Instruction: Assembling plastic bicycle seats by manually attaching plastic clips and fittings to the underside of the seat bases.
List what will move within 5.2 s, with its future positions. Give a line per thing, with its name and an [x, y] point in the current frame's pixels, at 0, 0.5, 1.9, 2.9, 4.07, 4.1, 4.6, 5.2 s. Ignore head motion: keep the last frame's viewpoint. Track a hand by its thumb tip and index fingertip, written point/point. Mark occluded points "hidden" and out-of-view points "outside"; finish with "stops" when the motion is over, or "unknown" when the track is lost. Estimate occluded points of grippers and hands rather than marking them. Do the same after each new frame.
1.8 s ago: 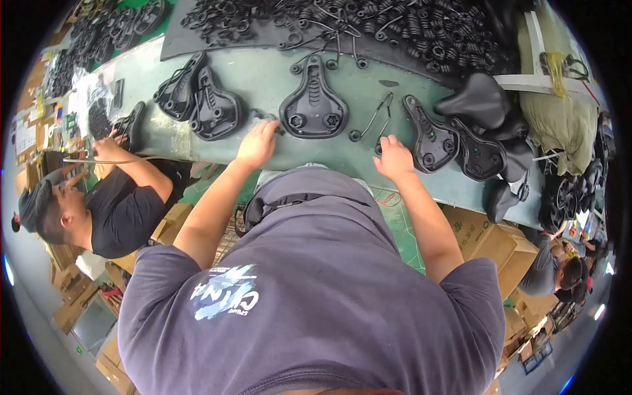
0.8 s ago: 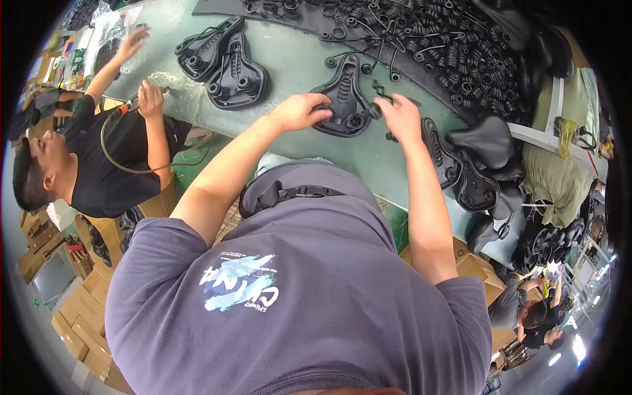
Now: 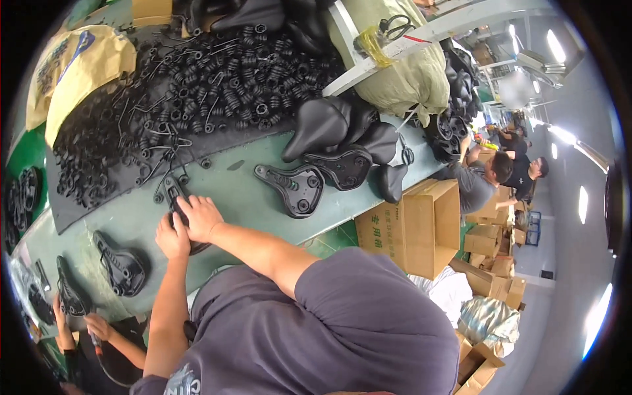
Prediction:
black bicycle seat: [186, 215] [198, 232] [198, 248] [138, 265] [133, 262] stops
black bicycle seat: [343, 166] [343, 166] [343, 166] [324, 178] [244, 231] stops
black bicycle seat: [391, 181] [391, 181] [391, 181] [391, 181] [397, 174] [399, 179] [319, 194] [319, 194]
black bicycle seat: [316, 125] [316, 125] [316, 125] [316, 125] [316, 125] [311, 136] [305, 140] [283, 161]
black bicycle seat: [379, 142] [379, 142] [379, 142] [379, 142] [379, 142] [379, 142] [379, 142] [384, 163]
black wire seat rail: hidden hidden [195, 256] [134, 266] hidden hidden hidden hidden
left hand: [176, 215]/[169, 215] [177, 227]/[172, 227] [197, 258]/[188, 247] [128, 286]/[127, 284] [258, 164]/[252, 142] [263, 159]/[256, 135] [275, 160]/[269, 139] [306, 151]/[301, 140]
right hand: [181, 225]/[182, 199] [187, 237]/[191, 208] [218, 248]/[213, 235] [339, 168]/[343, 154] [384, 189]/[398, 180] [390, 191]/[400, 183] [353, 170]/[358, 157] [369, 166]/[373, 153]

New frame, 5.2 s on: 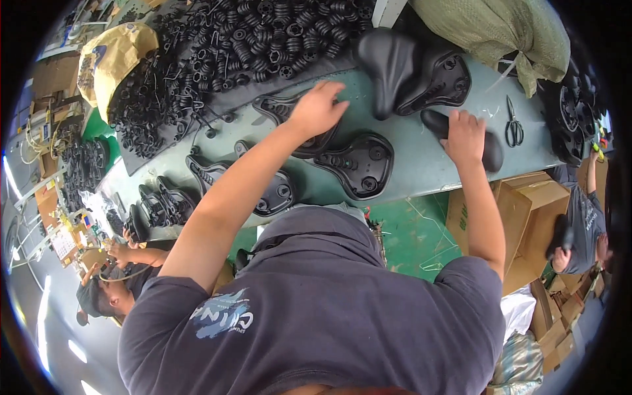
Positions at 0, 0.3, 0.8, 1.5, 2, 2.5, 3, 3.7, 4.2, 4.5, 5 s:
black bicycle seat: [207, 176] [207, 176] [207, 176] [207, 176] [207, 176] [207, 176] [219, 176] [212, 179] [194, 190] stops
black bicycle seat: [466, 139] [438, 156] stops
black bicycle seat: [386, 63] [386, 64] [382, 86] [365, 87] stops
black bicycle seat: [438, 81] [438, 81] [438, 66] [458, 102] stops
black coil spring: hidden hidden hidden hidden [239, 74] [241, 120] [214, 197] [216, 204] [197, 207] stops
black coil spring: hidden hidden hidden hidden [295, 25] [262, 84] [246, 149] [222, 177] [209, 193] stops
left hand: [343, 105]/[338, 89] [388, 98]/[362, 87] [342, 97]/[346, 89] [286, 62]/[271, 43] [255, 77]/[249, 73] [249, 125]/[240, 116] [214, 189]/[215, 181] [226, 207]/[217, 196] [180, 170]/[175, 165] [190, 118]/[183, 125] [193, 125]/[199, 134]
right hand: [448, 135]/[456, 118] [415, 149]/[428, 134] [424, 114]/[418, 97] [349, 37]/[360, 21] [287, 29]/[305, 14] [266, 89]/[257, 70] [244, 154]/[250, 138] [227, 188]/[221, 178] [208, 109]/[201, 93] [186, 101]/[186, 86] [150, 107]/[163, 100]

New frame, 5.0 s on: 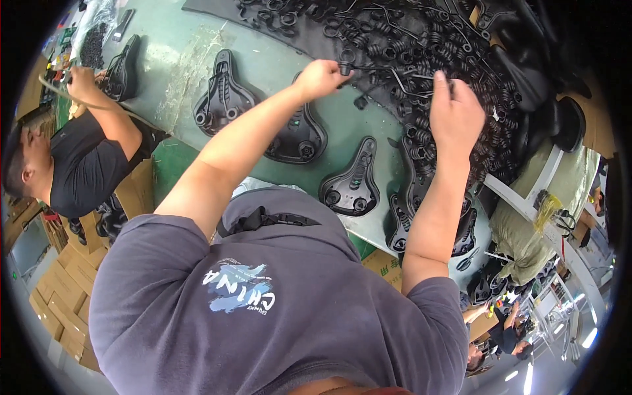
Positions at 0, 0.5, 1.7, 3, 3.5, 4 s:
black bicycle seat: [298, 133] [298, 133] [298, 133] [294, 129] [296, 130] [292, 122]
black wire seat rail: [425, 87] [443, 121] [397, 128] [355, 158] [335, 103] [296, 114]
black double-ring plastic clip: [345, 68] [329, 53] [281, 66] [277, 142] [277, 140] [280, 136]
left hand: [353, 75]/[338, 81] [335, 61]/[325, 54] [272, 80]/[276, 64] [274, 152]/[280, 133] stops
right hand: [436, 78]/[444, 94] [454, 123]/[460, 128] [424, 112]/[422, 127] [339, 173]/[366, 154] [335, 90]/[326, 97] [284, 113]/[311, 95]

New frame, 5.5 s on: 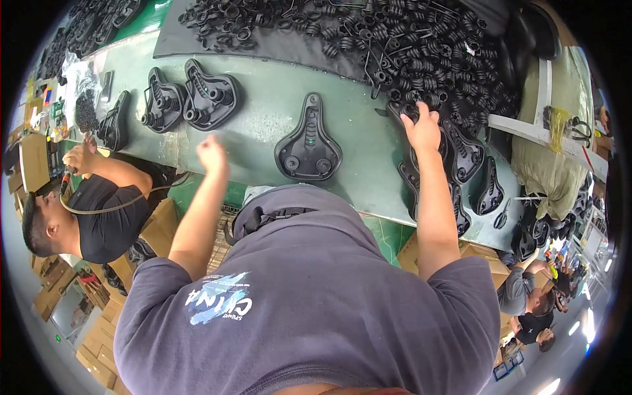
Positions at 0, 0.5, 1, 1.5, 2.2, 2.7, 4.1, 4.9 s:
black bicycle seat: [308, 146] [313, 138] [307, 139] [312, 137] [305, 137] [305, 137] [310, 136] [307, 131]
black wire seat rail: hidden hidden hidden hidden hidden hidden [351, 139] [307, 121]
black double-ring plastic clip: hidden hidden hidden hidden hidden [230, 42] [291, 150] [294, 148]
black coil spring: [413, 109] [358, 122] [339, 139] [322, 156] [322, 156] [322, 156] [322, 156] hidden
left hand: [207, 136]/[207, 140] [320, 139]/[314, 112] [298, 161]/[300, 143] [301, 158]/[298, 144] [270, 74]/[265, 65] [252, 46]/[237, 43] [285, 159]/[290, 141] [294, 161]/[295, 137]
right hand: [399, 115]/[414, 104] [354, 131]/[361, 113] [319, 155]/[316, 146] [353, 105]/[353, 92] [390, 97]/[387, 83] [429, 80]/[442, 62] [348, 167]/[358, 142] [297, 126]/[321, 105]

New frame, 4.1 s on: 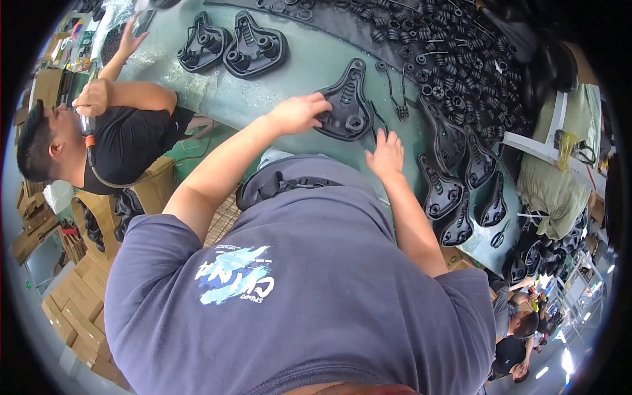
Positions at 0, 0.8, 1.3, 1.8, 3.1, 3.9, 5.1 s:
black bicycle seat: [345, 107] [342, 103] [348, 98] [279, 83] [251, 65] stops
black bicycle seat: [446, 141] [446, 141] [446, 141] [428, 130] [337, 110] [338, 103] [338, 103]
black wire seat rail: [379, 123] [343, 95] [351, 88] [277, 77] [245, 61] stops
black coil spring: hidden hidden hidden hidden [407, 113] [356, 116] [348, 129]
left hand: [316, 122]/[325, 106] [324, 127]/[330, 105] [342, 84]/[332, 81] [258, 80]/[250, 76] [317, 101]/[322, 87] [349, 126]/[354, 106] [299, 32]/[301, 27]
right hand: [371, 150]/[385, 128] [335, 94]/[361, 83] [349, 91]/[368, 78] [419, 146]/[432, 146] [408, 115]/[407, 104] [359, 133]/[354, 120] [401, 101]/[397, 91]

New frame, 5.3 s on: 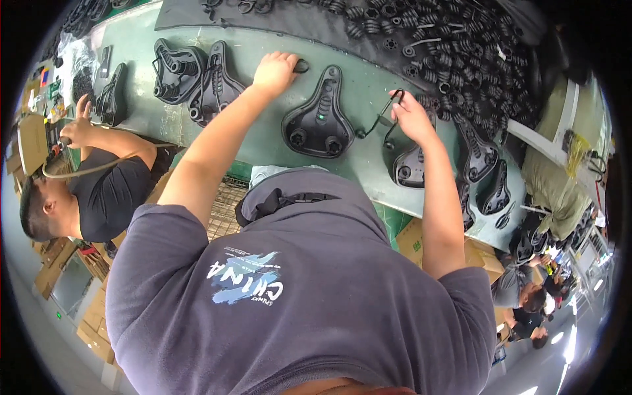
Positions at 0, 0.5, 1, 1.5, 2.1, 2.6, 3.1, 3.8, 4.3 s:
black bicycle seat: [412, 163] [412, 163] [412, 163] [412, 163] [416, 162] [317, 135] [335, 117] [338, 115] [336, 110]
black bicycle seat: [318, 120] [318, 120] [316, 123] [319, 115] [278, 121] [240, 101] stops
black wire seat rail: [381, 118] [382, 120] [316, 117] [319, 106] [274, 119] [233, 96] stops
black double-ring plastic clip: [299, 66] [299, 67] [302, 129] hidden hidden hidden hidden hidden hidden
black coil spring: hidden hidden hidden hidden hidden hidden [395, 99] [318, 119] [313, 122]
left hand: [293, 74]/[293, 57] [288, 87]/[286, 70] [301, 144]/[306, 124] [323, 103]/[307, 94] [262, 114]/[257, 120] [208, 120]/[218, 123] [312, 117]/[295, 112] [326, 138]/[324, 120] [310, 137]/[317, 124]
right hand: [393, 105]/[391, 94] [375, 126]/[402, 109] [314, 109]/[338, 90] [314, 112]/[334, 89] [429, 144]/[446, 140] [394, 115]/[409, 102] [388, 109]/[399, 97] [344, 146]/[349, 135] [340, 146]/[342, 143]

